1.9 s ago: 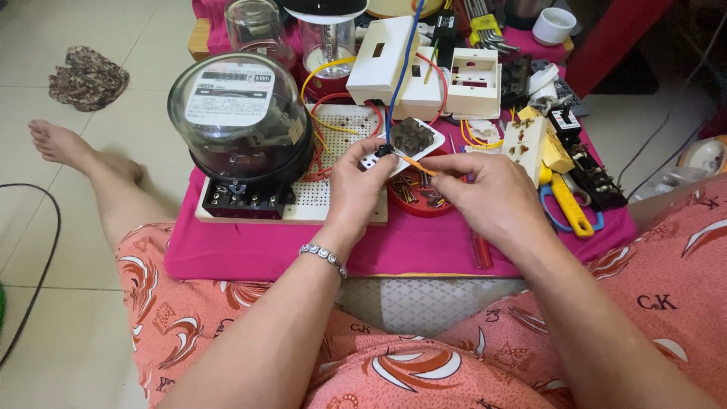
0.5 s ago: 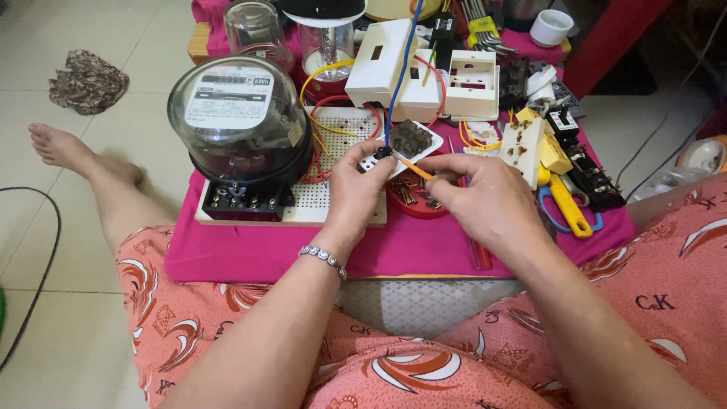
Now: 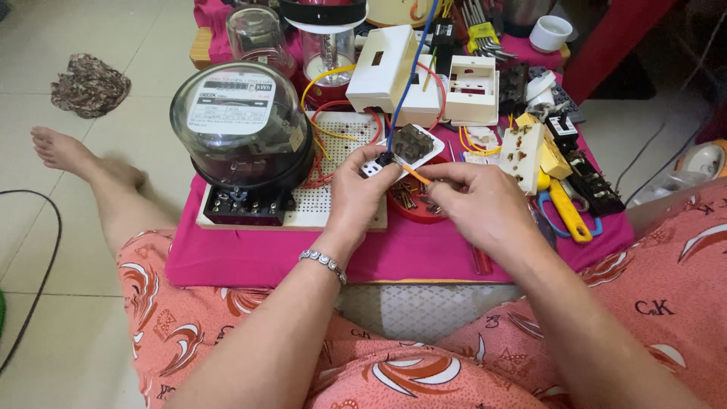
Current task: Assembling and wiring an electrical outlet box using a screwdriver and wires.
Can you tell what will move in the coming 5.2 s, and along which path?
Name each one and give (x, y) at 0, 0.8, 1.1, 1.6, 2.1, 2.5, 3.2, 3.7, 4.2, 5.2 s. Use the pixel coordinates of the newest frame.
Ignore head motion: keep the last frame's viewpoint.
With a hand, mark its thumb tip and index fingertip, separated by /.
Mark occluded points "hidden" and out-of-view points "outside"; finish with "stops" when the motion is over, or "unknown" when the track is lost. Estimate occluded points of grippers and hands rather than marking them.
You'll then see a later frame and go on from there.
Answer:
orange screwdriver: (429, 183) (429, 181) (430, 182) (431, 182) (430, 181) (431, 185) (452, 144) (454, 140) (507, 130) (509, 145)
blue wire: (411, 73) (406, 74) (404, 75) (402, 75) (402, 75) (401, 76) (430, 67) (455, 53) (492, 181) (483, 209)
right hand: (437, 195)/(423, 178) (436, 189)/(420, 174) (432, 197)/(418, 175) (434, 197)/(421, 175) (434, 199)/(420, 178) (434, 201)/(427, 182) (422, 129)/(423, 120) (432, 110)/(415, 100) (474, 148)/(481, 112) (492, 161)/(500, 150)

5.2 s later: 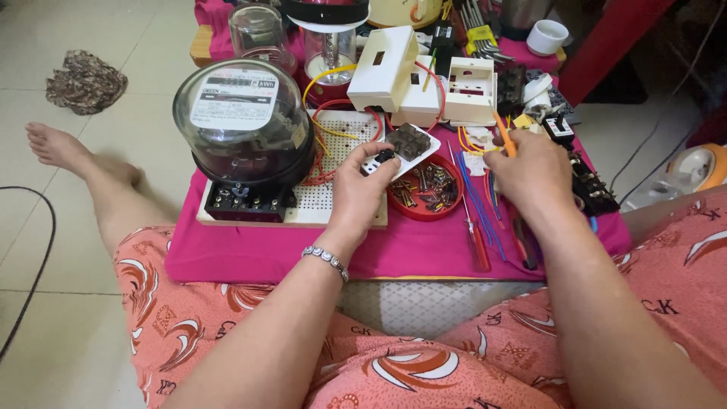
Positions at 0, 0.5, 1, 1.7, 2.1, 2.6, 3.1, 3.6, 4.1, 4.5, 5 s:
orange screwdriver: (508, 143) (444, 181) (434, 182) (431, 184) (435, 196) (428, 184) stops
right hand: (491, 159)/(498, 148) (445, 198)/(436, 169) (446, 192)/(425, 175) (446, 189)/(425, 176) (441, 185)/(424, 175) (432, 194)/(423, 176) (439, 191)/(430, 178) (439, 192)/(429, 178) (434, 196)/(425, 180) stops

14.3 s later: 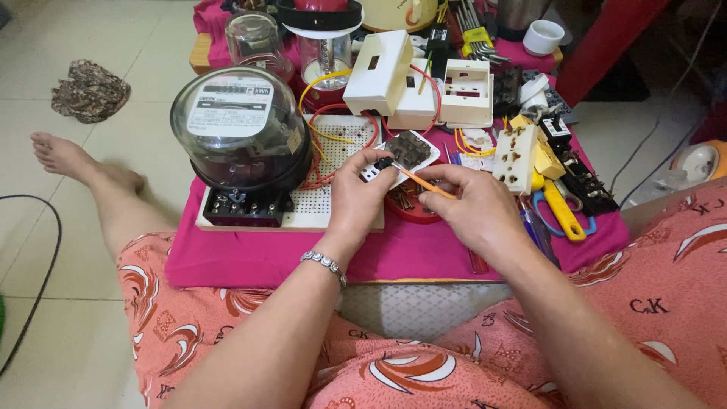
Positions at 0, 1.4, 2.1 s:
orange screwdriver: (431, 186) (433, 204) (432, 203)
right hand: (426, 204)/(417, 181) (425, 187)/(415, 190) (426, 186)/(417, 190)

